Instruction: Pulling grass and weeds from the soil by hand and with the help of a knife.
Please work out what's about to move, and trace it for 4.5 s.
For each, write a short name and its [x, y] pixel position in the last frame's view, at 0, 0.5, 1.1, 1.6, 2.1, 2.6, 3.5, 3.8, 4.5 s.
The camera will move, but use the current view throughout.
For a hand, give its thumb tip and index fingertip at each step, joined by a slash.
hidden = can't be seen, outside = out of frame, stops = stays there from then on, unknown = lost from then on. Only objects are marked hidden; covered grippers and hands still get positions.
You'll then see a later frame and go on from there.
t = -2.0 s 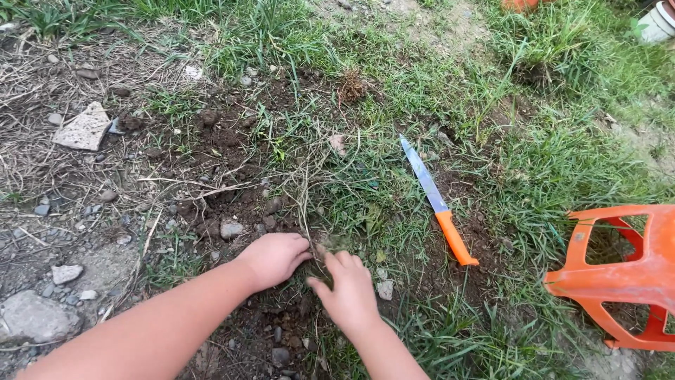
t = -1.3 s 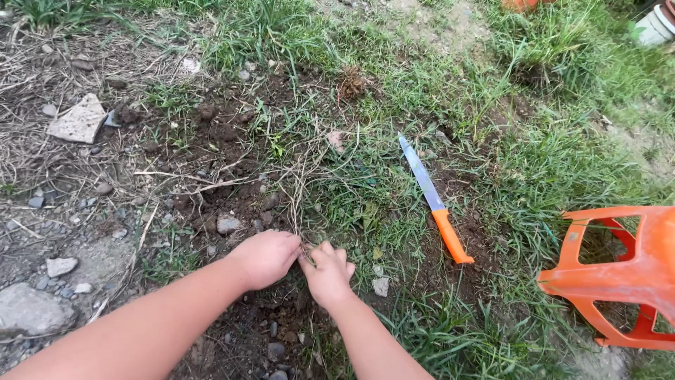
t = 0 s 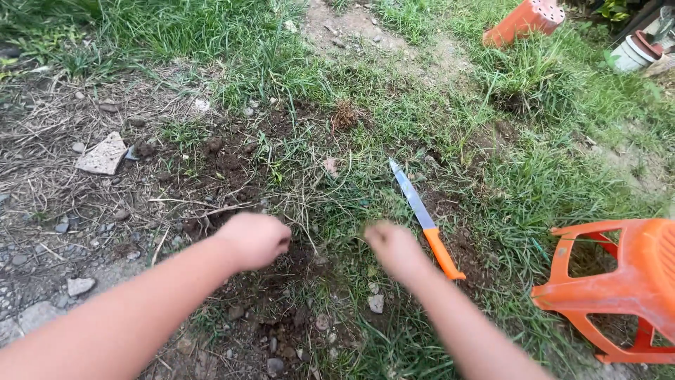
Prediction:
knife with orange handle: [425, 221] [413, 211] [452, 250] [489, 327] [463, 297] [421, 325] [469, 297] [465, 297] [449, 316]
left hand: [283, 248]/[278, 249] [231, 317]/[272, 293] [367, 271]/[368, 251] [350, 260]/[331, 267] [373, 208]/[348, 174] [315, 283]/[302, 285] [345, 266]/[324, 265] [334, 252]/[316, 265] [318, 293]/[308, 282]
right hand: [366, 231]/[369, 237] [408, 246]/[423, 217] [468, 273]/[472, 274] [520, 351]/[523, 351] [483, 312]/[496, 322] [438, 327]/[423, 330] [481, 299]/[479, 294] [480, 300]/[479, 307] [466, 319]/[471, 322]

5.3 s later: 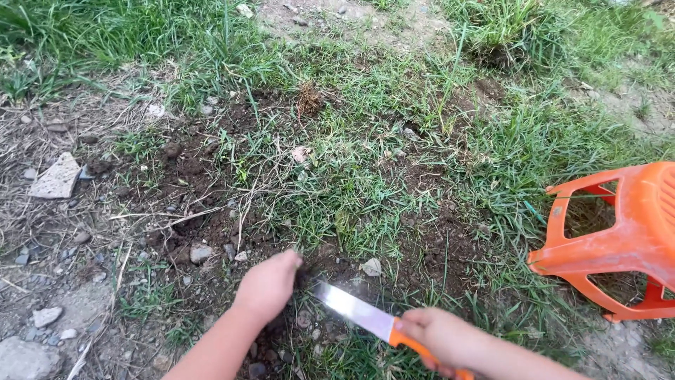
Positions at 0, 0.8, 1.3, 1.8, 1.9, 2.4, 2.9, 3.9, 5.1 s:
knife with orange handle: [384, 326] [409, 312] [386, 310] [347, 316] [341, 314] [374, 282] [346, 294] [400, 272] [337, 261]
left hand: [295, 265]/[293, 267] [274, 284]/[269, 280] [257, 261]/[245, 267] [256, 280]/[251, 275] [260, 274]/[253, 275] [259, 274]/[252, 274] [261, 269]/[254, 270] [270, 278]/[268, 280] [250, 290]/[230, 257]
right hand: [400, 325]/[398, 339] [425, 309]/[437, 324] [404, 308]/[407, 323] [359, 317]/[357, 334] [357, 314]/[353, 330] [384, 288]/[393, 281] [358, 290]/[364, 308] [413, 271]/[428, 280] [263, 266]/[272, 272]

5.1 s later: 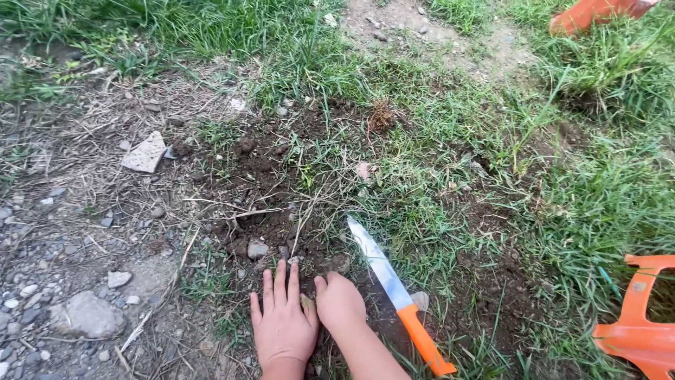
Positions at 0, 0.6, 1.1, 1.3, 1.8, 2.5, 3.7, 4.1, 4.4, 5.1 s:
left hand: [305, 298]/[292, 261] [307, 289]/[291, 256] [306, 291]/[293, 257] [308, 293]/[295, 258] [306, 289]/[294, 259] [308, 289]/[293, 256] [305, 291]/[289, 254] [306, 287]/[290, 256] [310, 276]/[289, 246] [358, 296]/[343, 263]
right hand: [319, 277]/[325, 284] [321, 289]/[332, 301] [317, 295]/[332, 275] [316, 291]/[333, 274] [309, 271]/[334, 273] [321, 280]/[330, 289] [319, 276]/[334, 292] [343, 283]/[348, 293] [362, 250]/[374, 258] [400, 330]/[416, 307]

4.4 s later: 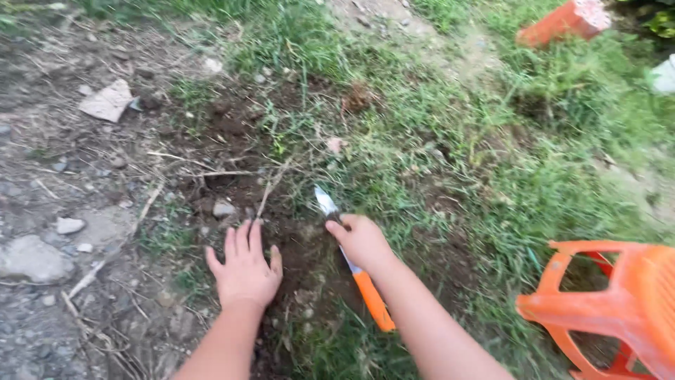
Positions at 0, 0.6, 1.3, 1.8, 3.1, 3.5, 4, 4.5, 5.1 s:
knife with orange handle: [354, 264] [360, 279] [443, 306] [370, 311] [301, 271] [273, 292] [287, 301] [284, 293] [261, 275]
left hand: [275, 251]/[255, 220] [321, 270]/[308, 240] [303, 261]/[296, 258] [255, 287]/[235, 257] [169, 260]/[157, 265] [175, 240]/[169, 224] [171, 290]/[184, 256] [173, 275]/[172, 234] [189, 278]/[188, 227]
right hand: [328, 227]/[339, 236] [359, 303]/[375, 283] [462, 314]/[474, 324] [383, 309]/[377, 323] [305, 266]/[321, 277] [280, 278]/[284, 296] [290, 298]/[310, 308] [292, 282]/[314, 296] [272, 277]/[290, 290]

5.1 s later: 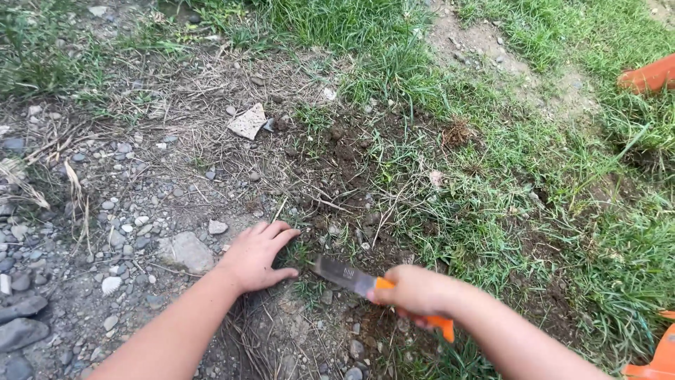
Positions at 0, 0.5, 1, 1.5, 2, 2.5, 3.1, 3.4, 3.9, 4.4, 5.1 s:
knife with orange handle: [371, 286] [413, 278] [403, 280] [403, 280] [403, 280] [403, 280] [417, 283] [567, 303] outside outside outside
left hand: [295, 275]/[297, 229] [314, 257]/[301, 249] [276, 276]/[266, 270] [278, 276]/[278, 269] [295, 251]/[291, 249] [396, 289]/[405, 240] [417, 257]/[436, 230] [489, 251]/[508, 232] [508, 353]/[509, 328] [481, 370]/[469, 369] outside
right hand: [372, 289]/[384, 305] [443, 303]/[449, 296] [331, 304]/[339, 277] [312, 284]/[319, 285] [363, 282]/[367, 281] [443, 238]/[446, 234] [402, 300]/[408, 281] [526, 318]/[535, 316] outside outside outside

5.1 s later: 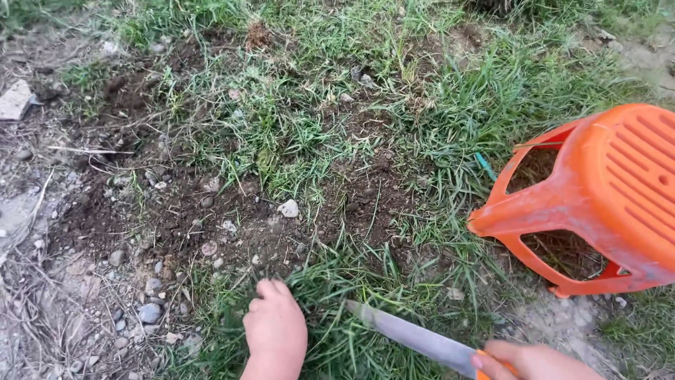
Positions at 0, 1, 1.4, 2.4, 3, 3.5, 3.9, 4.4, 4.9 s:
knife with orange handle: [461, 358] [399, 349] [424, 314] stops
left hand: [283, 303]/[267, 290] [281, 307]/[272, 319] [278, 313]/[264, 305] [276, 318]/[271, 325] [291, 342]/[282, 296] [277, 365]/[279, 303] [226, 306]/[211, 271] [229, 320]/[214, 281] [232, 318]/[218, 282]
right hand: [476, 357]/[488, 372] [406, 357]/[414, 368] [394, 307]/[394, 291] [302, 311]/[304, 306] [284, 297]/[296, 286] [276, 315]/[285, 278] [273, 296]/[283, 283] [278, 307]/[294, 306] [297, 307]/[302, 309]

